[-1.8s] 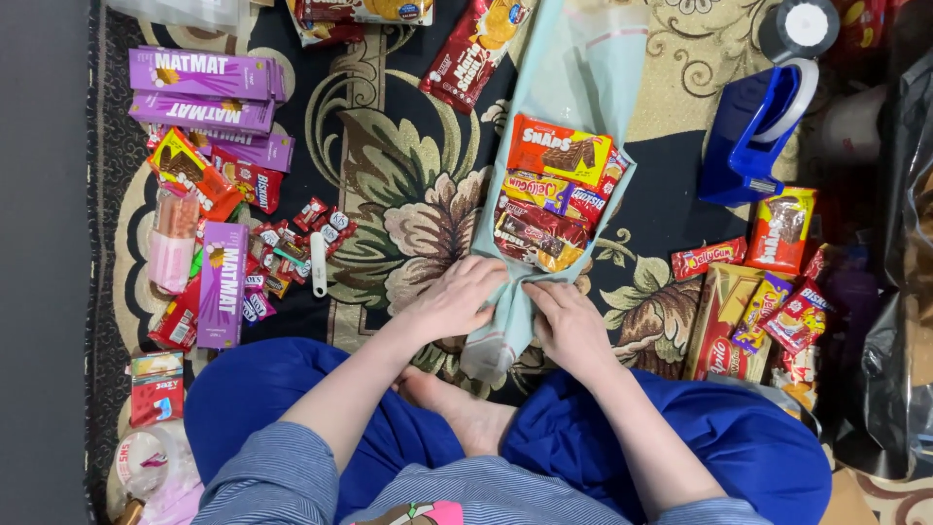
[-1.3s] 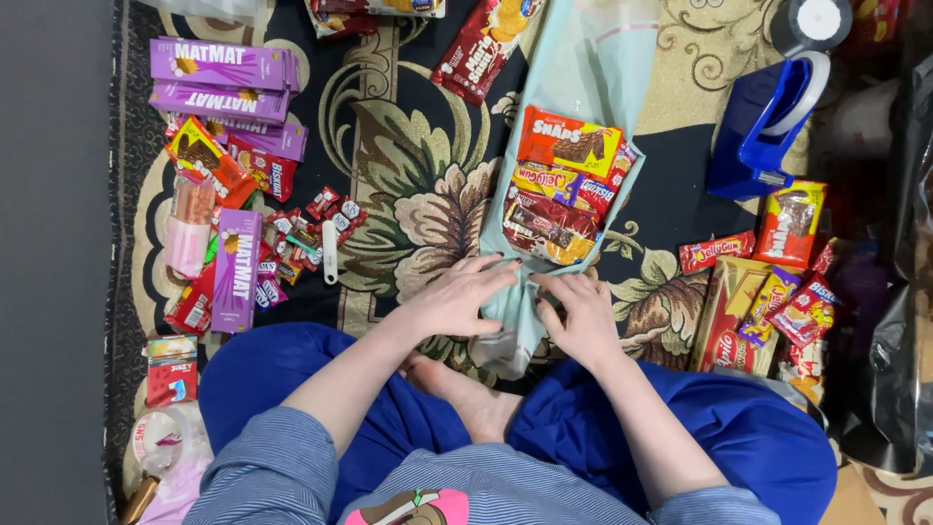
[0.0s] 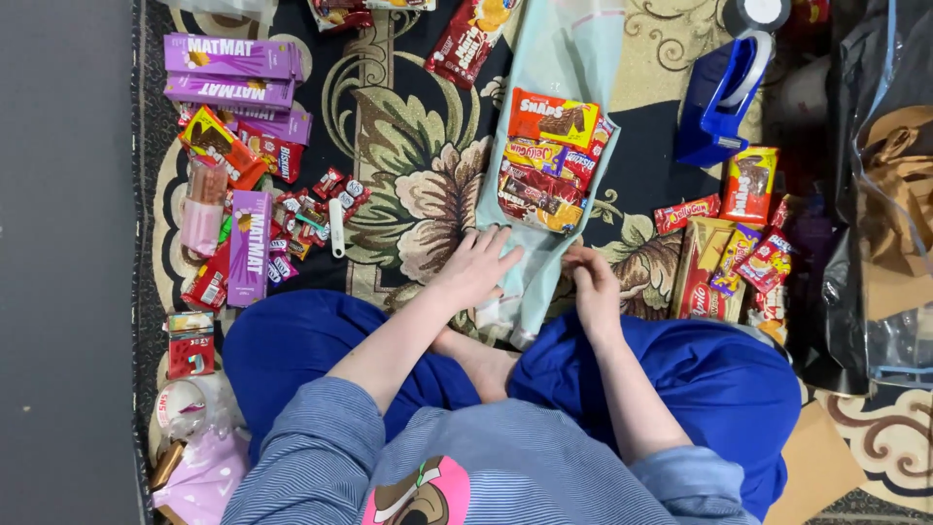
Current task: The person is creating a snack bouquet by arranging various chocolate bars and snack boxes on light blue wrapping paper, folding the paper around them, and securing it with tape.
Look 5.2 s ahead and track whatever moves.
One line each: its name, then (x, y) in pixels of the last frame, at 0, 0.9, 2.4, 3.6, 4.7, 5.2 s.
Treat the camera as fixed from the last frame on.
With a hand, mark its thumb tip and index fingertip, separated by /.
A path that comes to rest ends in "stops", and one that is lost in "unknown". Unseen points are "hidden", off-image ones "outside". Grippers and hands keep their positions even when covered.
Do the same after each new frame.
left hand: (498, 291)/(520, 249) (514, 284)/(506, 271) (495, 304)/(518, 262) (484, 295)/(480, 287) (485, 262)/(482, 230) (496, 252)/(495, 232)
right hand: (577, 270)/(567, 252) (541, 226)/(540, 234) (553, 272)/(541, 264) (547, 259)/(542, 250) (517, 272)/(492, 226) (518, 275)/(512, 253)

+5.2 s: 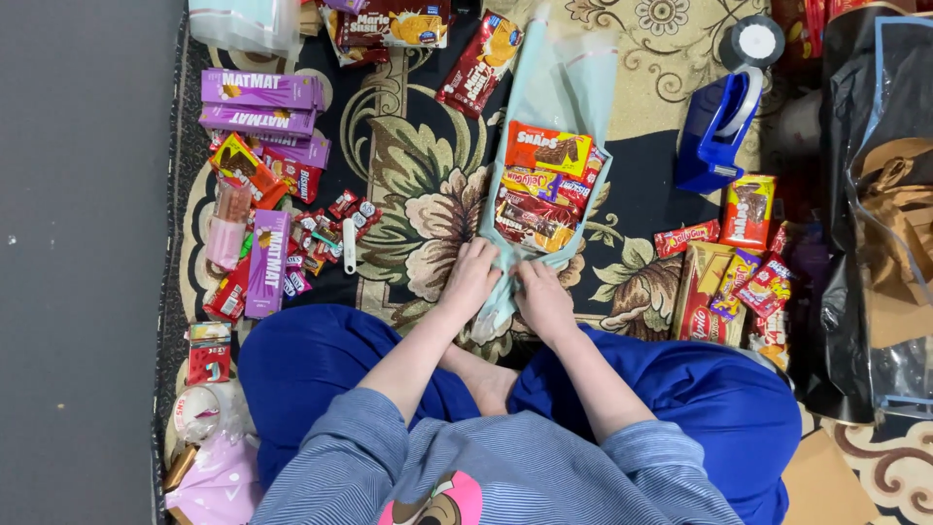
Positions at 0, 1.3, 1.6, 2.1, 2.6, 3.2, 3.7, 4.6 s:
left hand: (500, 274)/(499, 255) (492, 285)/(506, 258) (496, 287)/(506, 258) (513, 296)/(508, 256) (510, 312)/(507, 259) (512, 311)/(532, 292) (523, 337)/(526, 322) (516, 323)/(515, 286)
right hand: (521, 297)/(515, 275) (507, 303)/(509, 283) (489, 305)/(513, 304) (517, 321)/(518, 326) (561, 296)/(566, 287) (563, 283)/(559, 277) (559, 280)/(558, 279) (546, 278)/(547, 281)

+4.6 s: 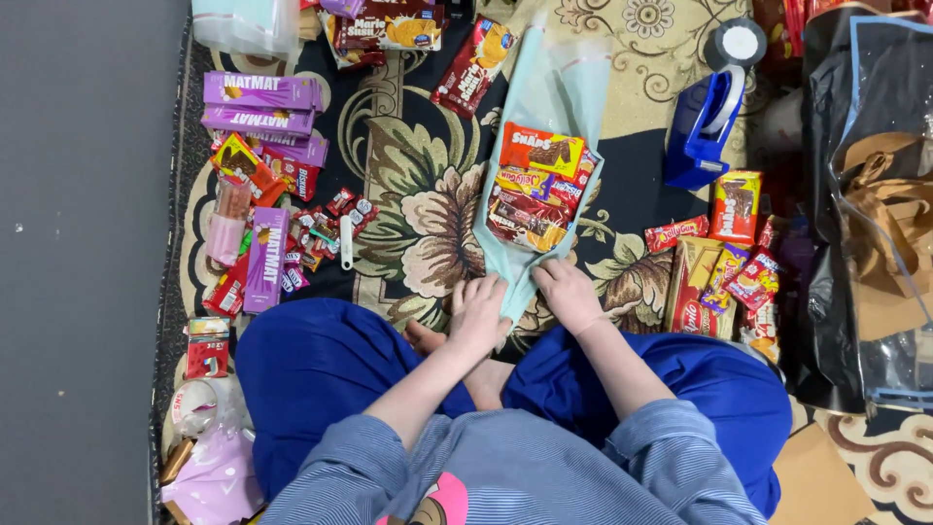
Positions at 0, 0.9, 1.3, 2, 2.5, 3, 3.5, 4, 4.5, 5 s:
snack bouquet in light blue wrapping paper: (539, 185) (533, 176) (529, 173) (536, 177) (537, 177) (537, 182) (551, 203) (549, 202) (535, 210) (510, 239)
left hand: (507, 320)/(506, 283) (484, 266)/(496, 255) (484, 246)/(496, 245) (492, 246)/(506, 247) (501, 247)/(493, 248) (520, 247)/(492, 271) (474, 253)/(471, 254) (456, 237)/(454, 236) (442, 222)/(449, 214) (417, 201)/(420, 199)
right hand: (535, 275)/(536, 277) (529, 265)/(525, 258) (526, 259)/(521, 258) (514, 260)/(507, 255) (509, 255)/(501, 243) (502, 253)/(513, 259) (481, 259)/(483, 256) (466, 236)/(470, 235) (478, 192)/(481, 169) (474, 193)/(479, 172)

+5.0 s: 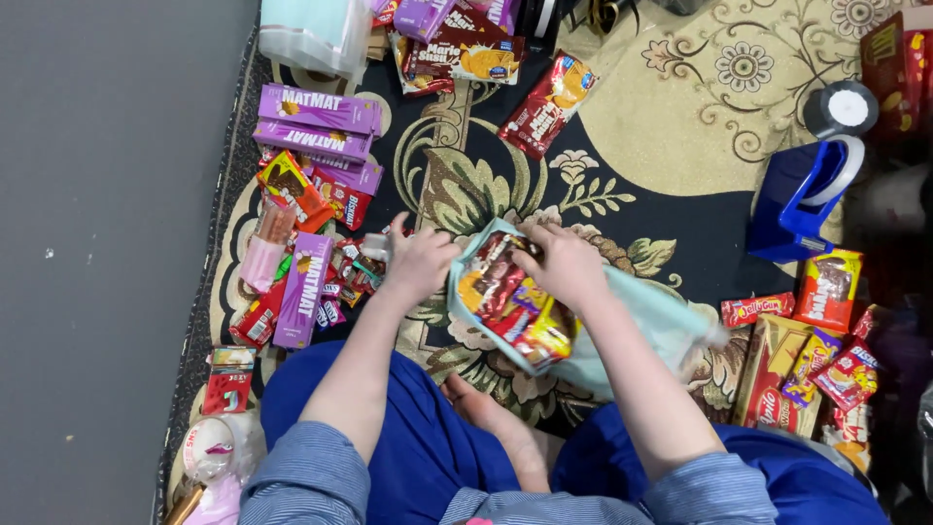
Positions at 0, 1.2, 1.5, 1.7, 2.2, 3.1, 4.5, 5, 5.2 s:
snack bouquet in light blue wrapping paper: (551, 309) (569, 298) (570, 299) (571, 299) (570, 302) (573, 302) (572, 299) (568, 295) (563, 303)
left hand: (450, 256)/(454, 254) (476, 259)/(480, 255) (478, 257)/(481, 256) (475, 258)/(482, 255) (482, 254)/(478, 252) (484, 253)/(483, 255) (485, 252)/(478, 256) (473, 253)/(478, 237) (470, 254)/(474, 233)
right hand: (515, 256)/(522, 232) (474, 281)/(495, 253) (480, 272)/(495, 255) (482, 271)/(495, 255) (512, 256)/(509, 221) (835, 218)/(830, 224) (761, 266)/(763, 271) (593, 235)/(591, 226) (509, 264)/(501, 258)

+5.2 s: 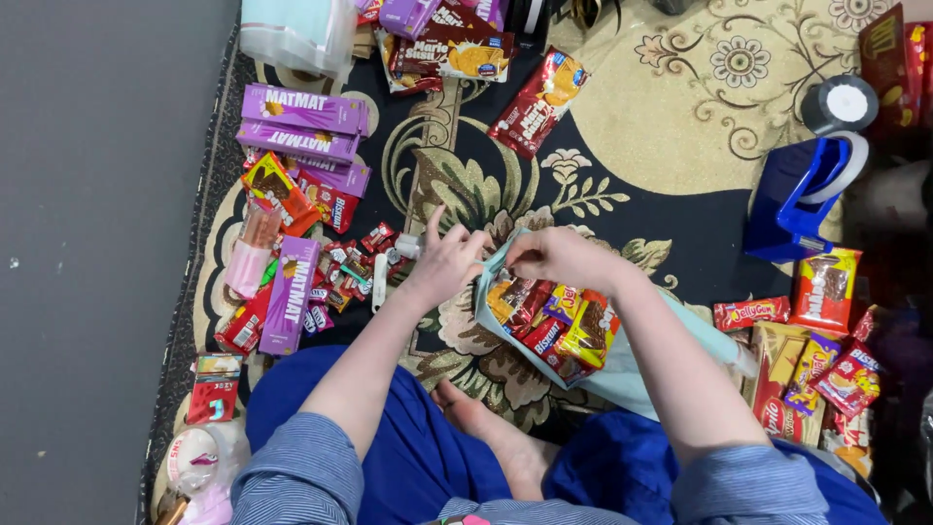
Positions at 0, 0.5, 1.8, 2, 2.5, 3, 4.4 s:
right hand: (518, 275)/(510, 269) (491, 273)/(496, 264) (482, 271)/(492, 262) (481, 268)/(492, 260) (487, 271)/(495, 262) (484, 268)/(491, 258) (487, 251)/(491, 248)

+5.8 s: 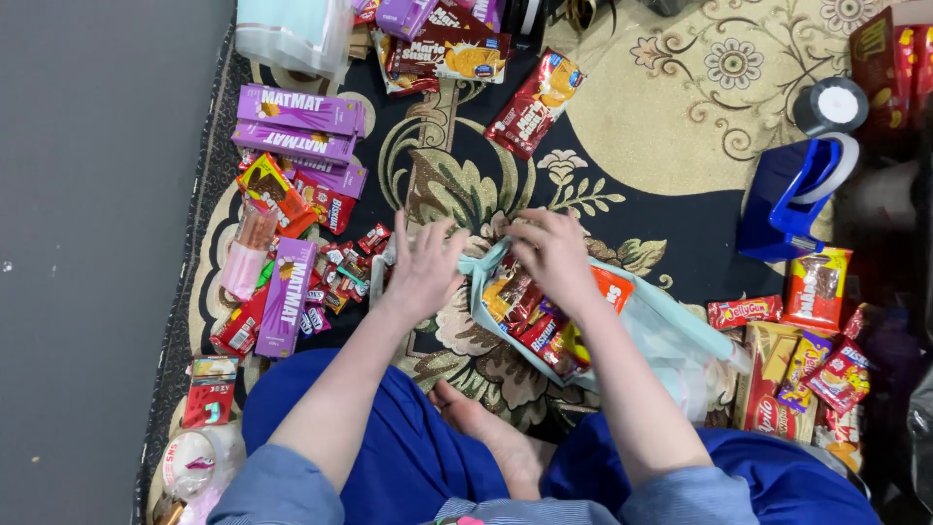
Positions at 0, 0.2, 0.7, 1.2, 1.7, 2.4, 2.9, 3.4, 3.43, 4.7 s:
snack bouquet in light blue wrapping paper: (571, 312) (575, 304) (597, 256) (596, 260) (596, 260) (595, 259) (593, 259) (593, 256) (593, 257) (588, 269)
left hand: (457, 266)/(462, 239) (510, 361)/(485, 372) (554, 290)/(528, 253) (539, 303)/(530, 275) (545, 300)/(531, 261) (556, 307)/(536, 259) (560, 305)/(540, 274) (574, 301)/(546, 268) (573, 299)/(545, 268) (550, 320)/(531, 298)
right hand: (512, 242)/(506, 236) (640, 263)/(628, 246) (653, 320)/(655, 306) (643, 321)/(651, 307) (592, 311)/(603, 285) (574, 233)/(580, 230) (609, 250)/(608, 244) (621, 297)/(632, 287) (622, 298)/(632, 285) (618, 324)/(631, 323)

